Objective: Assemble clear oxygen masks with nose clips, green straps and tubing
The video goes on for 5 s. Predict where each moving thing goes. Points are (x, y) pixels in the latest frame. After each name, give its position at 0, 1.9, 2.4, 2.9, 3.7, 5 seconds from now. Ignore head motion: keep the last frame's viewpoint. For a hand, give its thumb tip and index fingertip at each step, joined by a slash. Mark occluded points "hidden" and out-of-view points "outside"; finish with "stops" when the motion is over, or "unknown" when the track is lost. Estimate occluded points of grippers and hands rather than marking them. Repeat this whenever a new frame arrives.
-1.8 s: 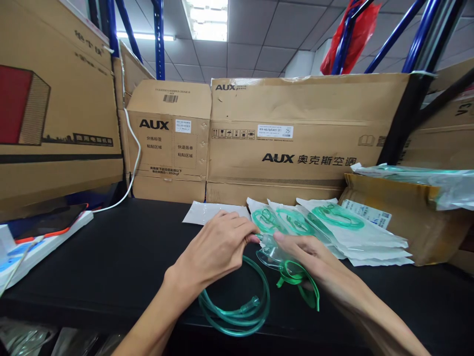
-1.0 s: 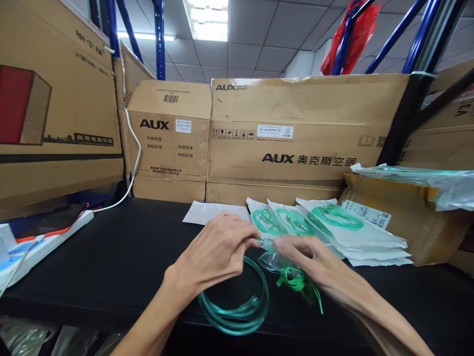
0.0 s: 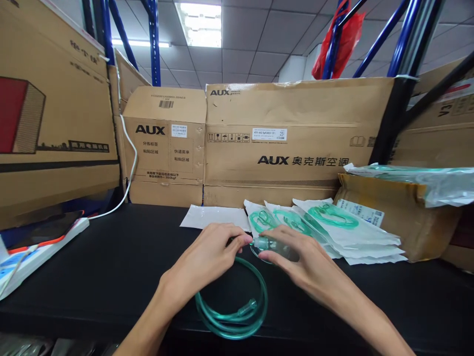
clear oxygen mask with green strap: (271, 248) (254, 252) (246, 248) (242, 248) (237, 230) (262, 255)
left hand: (249, 235)/(249, 253) (237, 284)/(240, 278) unknown
right hand: (258, 250)/(254, 238) (257, 263)/(249, 244) unknown

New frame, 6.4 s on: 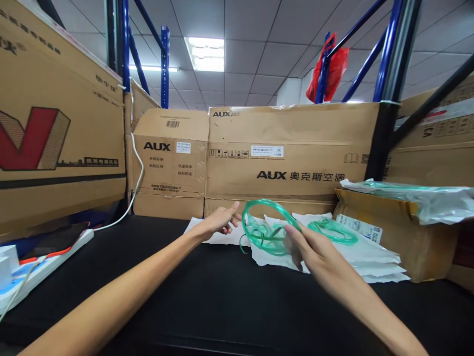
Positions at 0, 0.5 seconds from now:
clear oxygen mask with green strap: (259, 233) (270, 230)
coiled green tubing: (271, 225) (293, 221)
left hand: (244, 220)/(240, 222) (230, 259)/(219, 258)
right hand: (285, 224)/(292, 250) (311, 224)/(315, 253)

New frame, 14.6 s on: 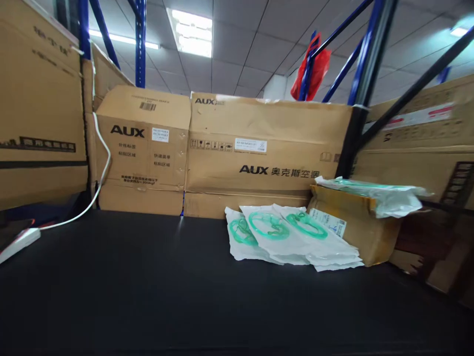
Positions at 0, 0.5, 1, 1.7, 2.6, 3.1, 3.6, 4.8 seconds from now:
white packaging pouch: (241, 237) (241, 237) (241, 237) (226, 237) (214, 254) (223, 259) (203, 235) (208, 222)
clear oxygen mask with green strap: (244, 230) (244, 230) (244, 230) (224, 232) (207, 244) (219, 254) (239, 268) (230, 266)
coiled green tubing: (241, 232) (241, 232) (241, 232) (223, 233) (206, 248) (218, 257) (245, 287) (216, 276)

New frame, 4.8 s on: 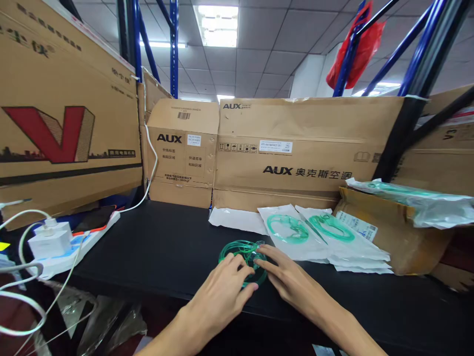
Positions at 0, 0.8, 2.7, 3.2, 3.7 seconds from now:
clear oxygen mask with green strap: (253, 257) (240, 258) hidden hidden (272, 292)
coiled green tubing: (241, 263) (231, 259) (193, 315) (197, 200) (194, 215)
left hand: (257, 287)/(258, 278) (231, 281)/(230, 273) (184, 285)/(179, 314) (196, 199)/(196, 191) (189, 225)/(191, 219)
right hand: (271, 268)/(253, 261) (266, 262)/(239, 256) unknown

